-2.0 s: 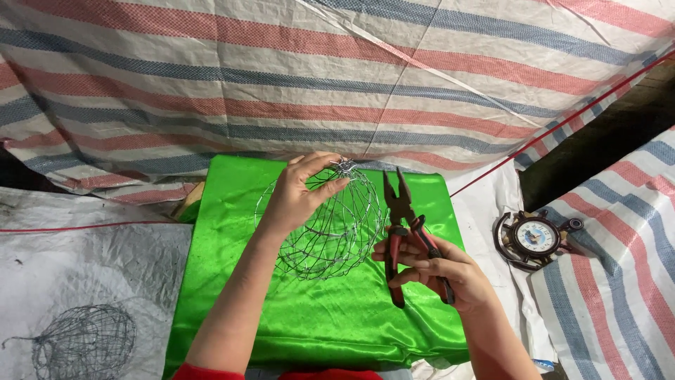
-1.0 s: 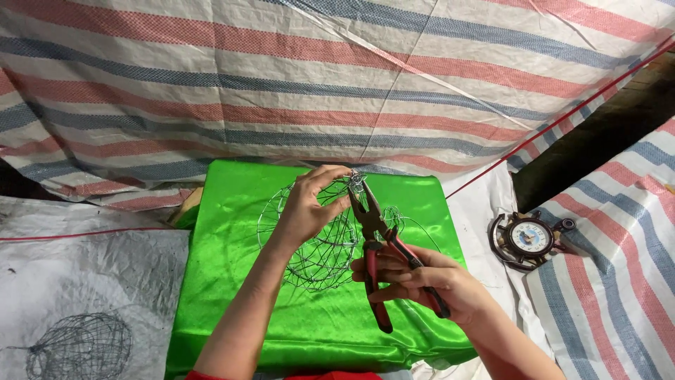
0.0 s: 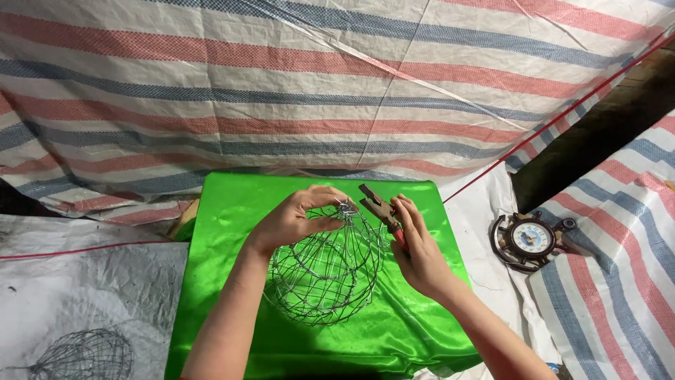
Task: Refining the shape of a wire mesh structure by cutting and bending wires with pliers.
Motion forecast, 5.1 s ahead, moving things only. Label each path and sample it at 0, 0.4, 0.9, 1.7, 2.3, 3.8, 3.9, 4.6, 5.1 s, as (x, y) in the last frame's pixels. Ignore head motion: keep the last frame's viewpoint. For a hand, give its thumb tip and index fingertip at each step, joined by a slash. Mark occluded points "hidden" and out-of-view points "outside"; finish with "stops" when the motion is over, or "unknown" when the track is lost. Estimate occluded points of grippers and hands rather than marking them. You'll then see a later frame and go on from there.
silver wire mesh cage: (325, 266) (323, 265) (322, 273) (317, 275) (315, 281) (317, 274) stops
pliers with red and black handles: (393, 223) (382, 216) (377, 216) (384, 230) (393, 234) (378, 202) (375, 203) stops
left hand: (344, 225)/(353, 209) (341, 227)/(354, 210) (338, 237)/(349, 222) (336, 236)/(345, 224) (340, 243)/(354, 220) (332, 240)/(345, 227) (335, 242)/(346, 226) stops
right hand: (396, 239)/(396, 201) (391, 227)/(385, 195) (395, 226)/(379, 195) (405, 243)/(392, 213) (425, 248)/(400, 216) (408, 214)/(374, 195) (403, 214)/(374, 198) (393, 214)/(375, 195) (383, 205)/(371, 191)

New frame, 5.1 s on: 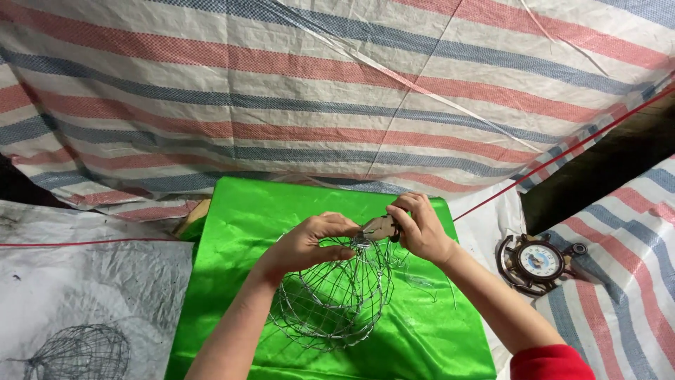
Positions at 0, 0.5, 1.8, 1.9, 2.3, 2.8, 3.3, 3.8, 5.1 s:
silver wire mesh cage: (332, 292) (335, 293) (340, 238) (336, 240) (362, 234) (346, 234) (333, 230) (342, 228) (340, 231)
pliers with red and black handles: (391, 226) (416, 241) (383, 293) (374, 305) (367, 319) (371, 325) stops
left hand: (354, 256)/(367, 240) (355, 257)/(366, 238) (371, 213)/(362, 189) (381, 206)/(370, 187) (379, 188)/(351, 176) (383, 187)/(356, 184) (281, 203)/(271, 195) (270, 236)/(281, 224) (293, 237)/(290, 220)
right hand: (398, 222)/(388, 208) (416, 261)/(402, 251) (392, 314)/(387, 291) (384, 323)/(377, 298) (373, 332)/(371, 304) (348, 239)/(378, 187) (348, 240)/(381, 189) (375, 230)/(407, 171) unknown

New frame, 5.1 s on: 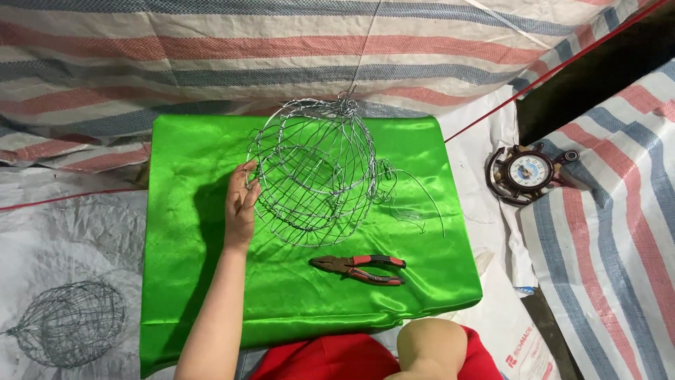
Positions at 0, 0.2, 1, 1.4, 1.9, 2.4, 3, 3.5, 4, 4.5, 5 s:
left hand: (257, 184)/(251, 164) (263, 186)/(257, 169) (285, 227)/(273, 212) (286, 241)/(255, 225) (256, 192)/(246, 159) (254, 207)/(254, 171) (254, 195)/(252, 166) (241, 194)/(244, 168) (245, 193)/(264, 179) (247, 190)/(265, 178) (239, 191)/(246, 175)

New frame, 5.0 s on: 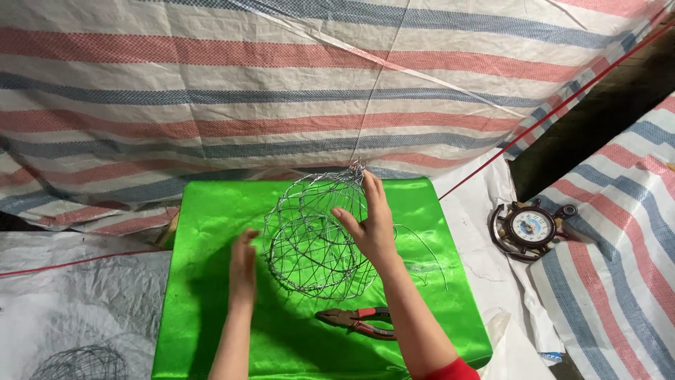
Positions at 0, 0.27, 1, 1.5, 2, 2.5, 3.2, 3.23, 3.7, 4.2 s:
silver wire mesh cage: (319, 234) (327, 236) (326, 247) stops
pliers with red and black handles: (358, 320) (358, 320) (358, 320) (358, 320) (358, 320) (358, 320) (358, 320) (358, 320) (358, 320) (379, 339)
left hand: (253, 244)/(260, 232) (313, 227)/(299, 202) (366, 191)/(352, 173) (361, 186)/(351, 165) (359, 188)/(350, 170) (357, 188)/(352, 170) (357, 188)/(353, 170) (357, 188)/(352, 168) (363, 190)/(348, 166) (343, 181)/(328, 157)
right hand: (333, 211)/(361, 170) (332, 210)/(361, 170) (335, 216)/(359, 177) (367, 164)/(356, 155) (363, 160)/(359, 168) (366, 158)/(367, 167) (362, 157)/(363, 162) (361, 157)/(361, 161) (368, 315)/(371, 284) (385, 348)/(379, 321)

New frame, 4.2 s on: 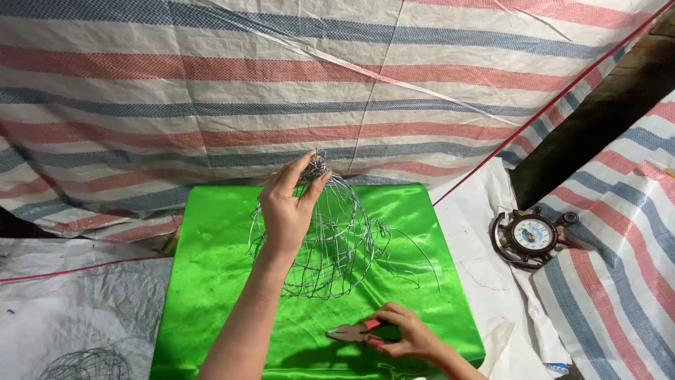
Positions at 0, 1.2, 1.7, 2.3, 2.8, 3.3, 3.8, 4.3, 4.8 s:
silver wire mesh cage: (313, 234) (307, 244) (306, 246) (301, 241) stops
pliers with red and black handles: (369, 334) (373, 209) (382, 201) (382, 211) (380, 198) (374, 193) (366, 215) (378, 191) (374, 191)
left hand: (329, 177)/(315, 155) (336, 190)/(330, 172) (335, 190)/(330, 170) (333, 179)/(327, 161) (339, 181)/(333, 160) (338, 180)/(333, 161) stops
right hand: (375, 342)/(371, 317) (376, 232)/(371, 229) (388, 221)/(398, 218) (415, 220)/(405, 190) (386, 222)/(388, 211) (383, 209)/(385, 182) (383, 229)/(378, 203) (382, 212)/(386, 180) (377, 211)/(380, 178)

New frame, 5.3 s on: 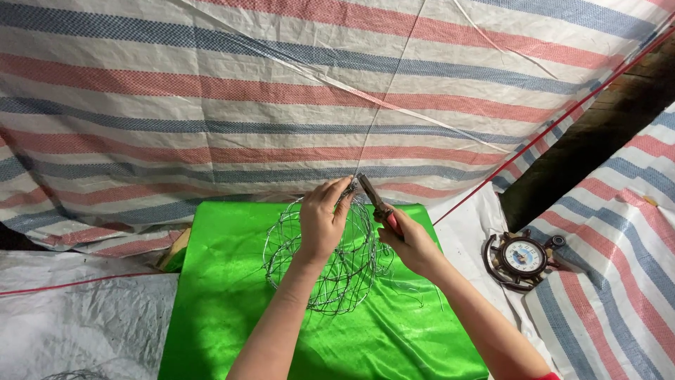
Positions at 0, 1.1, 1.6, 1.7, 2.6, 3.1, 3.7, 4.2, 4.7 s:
silver wire mesh cage: (321, 253) (321, 253) (322, 255) (323, 255) (320, 255) (321, 255) (325, 239) (332, 276) (329, 280)
pliers with red and black handles: (384, 214) (395, 219) (386, 218) (388, 215) (396, 213) (414, 222) (424, 234) (409, 210) (392, 218)
left hand: (354, 193)/(353, 179) (356, 195)/(354, 180) (354, 195)/(353, 181) (354, 195)/(353, 181) (357, 194)/(354, 178) (335, 194)/(331, 181) (342, 185)/(346, 171) (350, 215)/(366, 208) (353, 238)/(368, 227)
right hand: (379, 232)/(380, 207) (394, 242)/(392, 234) (384, 236)/(378, 231) (384, 233)/(380, 230) (406, 231)/(410, 204) (408, 242)/(401, 217) (422, 251)/(422, 213) (421, 223)/(418, 186) (408, 229)/(392, 194)

